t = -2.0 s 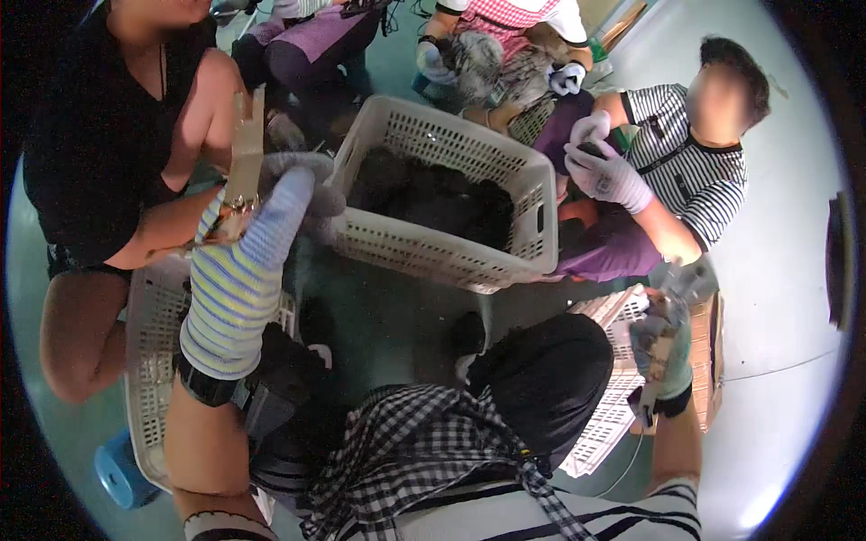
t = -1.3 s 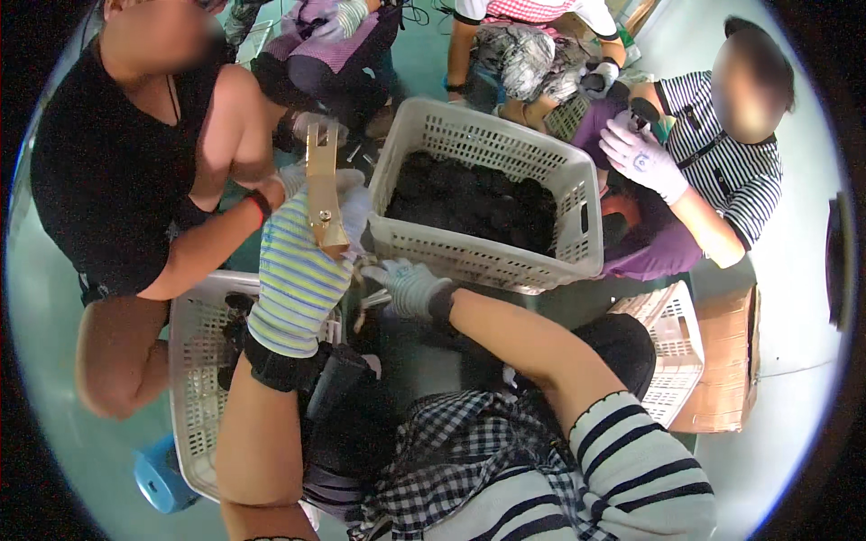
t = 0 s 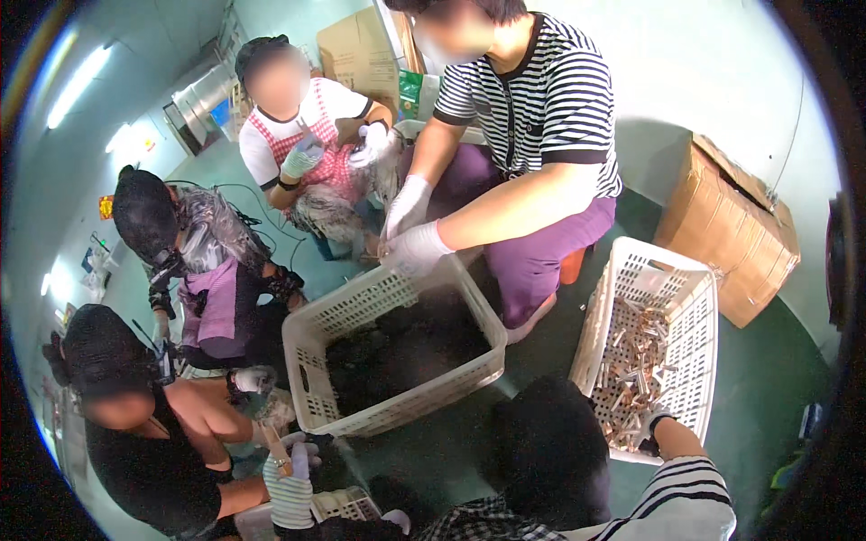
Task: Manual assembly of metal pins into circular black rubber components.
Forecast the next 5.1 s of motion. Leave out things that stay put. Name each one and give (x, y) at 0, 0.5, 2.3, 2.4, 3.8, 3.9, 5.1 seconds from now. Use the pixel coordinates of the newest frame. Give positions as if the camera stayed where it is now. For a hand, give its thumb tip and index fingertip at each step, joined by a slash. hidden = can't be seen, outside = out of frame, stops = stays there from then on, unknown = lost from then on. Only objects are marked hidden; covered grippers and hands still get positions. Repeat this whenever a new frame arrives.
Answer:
forked metal bracket with pin: (275, 444) (294, 434) (277, 439) (273, 433) (243, 433) (240, 435) (260, 428)
left hand: (297, 443)/(300, 438) (319, 436)/(321, 428) (296, 433)/(298, 424) (292, 430)/(296, 421) (255, 431)/(257, 431) (257, 435)/(257, 432) (278, 430)/(282, 432)
right hand: (634, 430)/(643, 414) (626, 434)/(638, 416) (635, 432)/(650, 403) (637, 429)/(653, 402) (326, 453)/(313, 430) (340, 455)/(329, 431) (573, 435)/(575, 424)

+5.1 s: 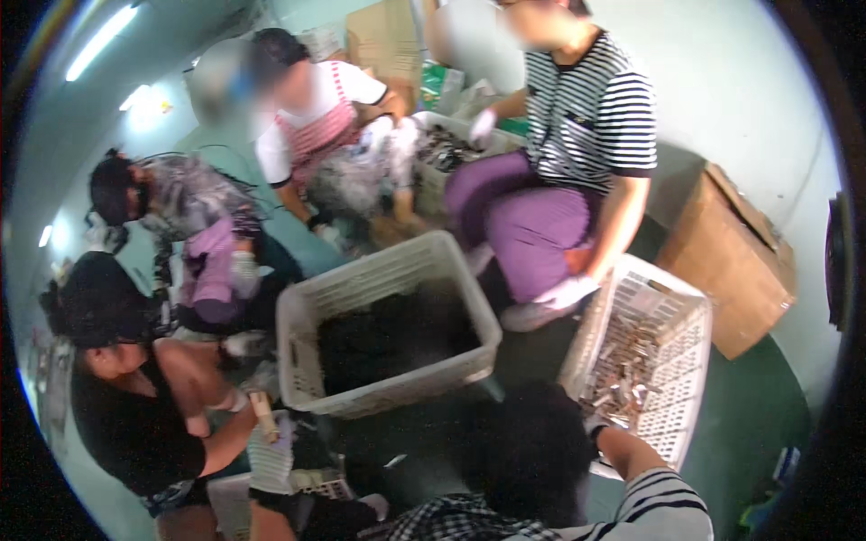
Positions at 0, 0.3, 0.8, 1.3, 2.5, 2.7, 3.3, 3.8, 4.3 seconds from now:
forked metal bracket with pin: (265, 417) (280, 407) (274, 404) (274, 406) (280, 405) (283, 406) (269, 422) (271, 421) (224, 443)
handful of metal pin brackets: hidden hidden hidden hidden hidden hidden hidden (655, 392) (444, 430)
left hand: (283, 420)/(287, 421) (296, 412)/(295, 417) (288, 416)/(292, 406) (292, 411)/(293, 412) (298, 406)/(297, 406) (298, 409)/(297, 411) (294, 418)/(293, 417) (286, 428)/(285, 419) (233, 443)/(241, 437)
right hand: (565, 437)/(569, 426) (588, 438)/(604, 405) (598, 439)/(607, 428) (597, 437)/(609, 424) (599, 427)/(604, 423) (601, 422)/(606, 419) (624, 415)/(626, 406) (643, 413)/(655, 384) (454, 458)/(444, 423)

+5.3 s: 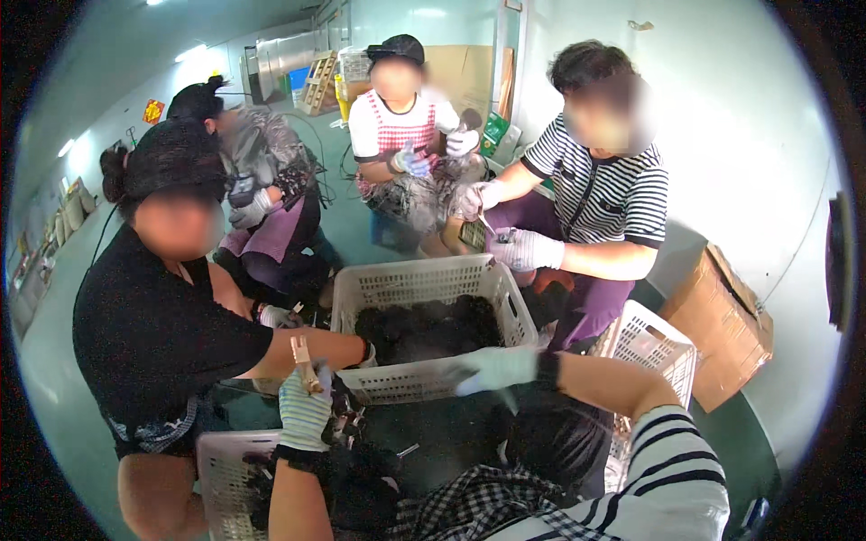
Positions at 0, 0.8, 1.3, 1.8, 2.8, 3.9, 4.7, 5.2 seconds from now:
forked metal bracket with pin: (304, 367) (325, 357) (334, 366) (348, 362) (332, 370) (324, 357) (297, 355) (348, 297)
handful of metal pin brackets: hidden hidden hidden hidden (666, 373) (352, 411) hidden hidden
left hand: (322, 371)/(320, 370) (344, 365)/(340, 368) (350, 378)/(349, 374) (358, 378)/(359, 369) (356, 369)/(356, 364) (337, 370)/(332, 369) (318, 362)/(316, 361) (377, 303)/(383, 299)
right hand: (461, 393)/(444, 371) (599, 424)/(598, 414) (486, 236)/(472, 225) (488, 266)/(479, 265) (675, 363)/(672, 355) (350, 411)/(343, 400) (484, 348)/(475, 332) (482, 337)/(472, 327)

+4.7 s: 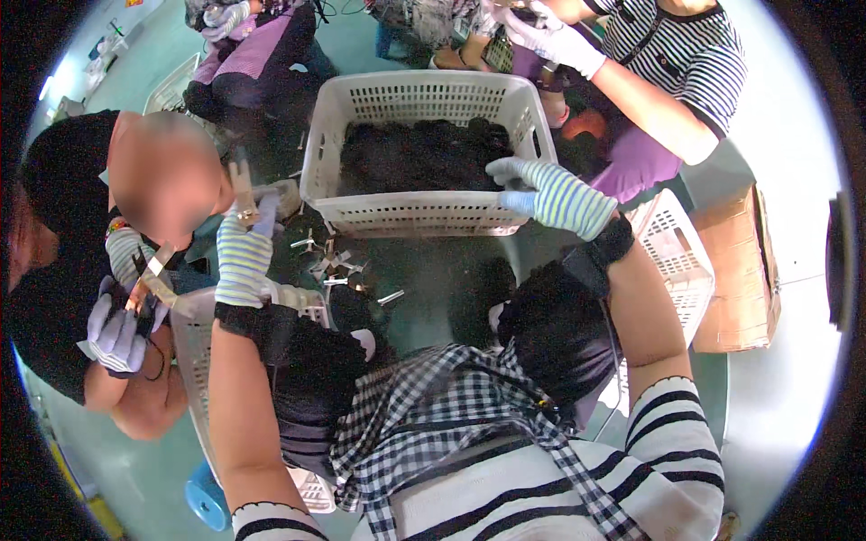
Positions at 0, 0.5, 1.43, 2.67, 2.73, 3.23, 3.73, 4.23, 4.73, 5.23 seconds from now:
forked metal bracket with pin: (244, 193) (284, 102) (362, 92) (228, 121) (198, 137) (216, 134) (207, 115) (238, 105) (251, 103) (263, 111)
left hand: (269, 200)/(271, 198) (331, 108)/(348, 103) (402, 111)/(402, 92) (249, 124)/(244, 102) (229, 126)/(227, 105) (219, 123)/(236, 111) (249, 102)/(259, 87) (274, 85)/(300, 83) (278, 93)/(297, 97) (308, 94)/(316, 92)
right hand: (503, 198)/(493, 172) (502, 183)/(490, 165) (505, 113)/(517, 70) (565, 113)/(575, 63) (584, 96)/(595, 59) (581, 95)/(579, 71) (519, 154)/(514, 132) (497, 167)/(501, 153) (470, 186)/(466, 159) (444, 147)/(456, 144)

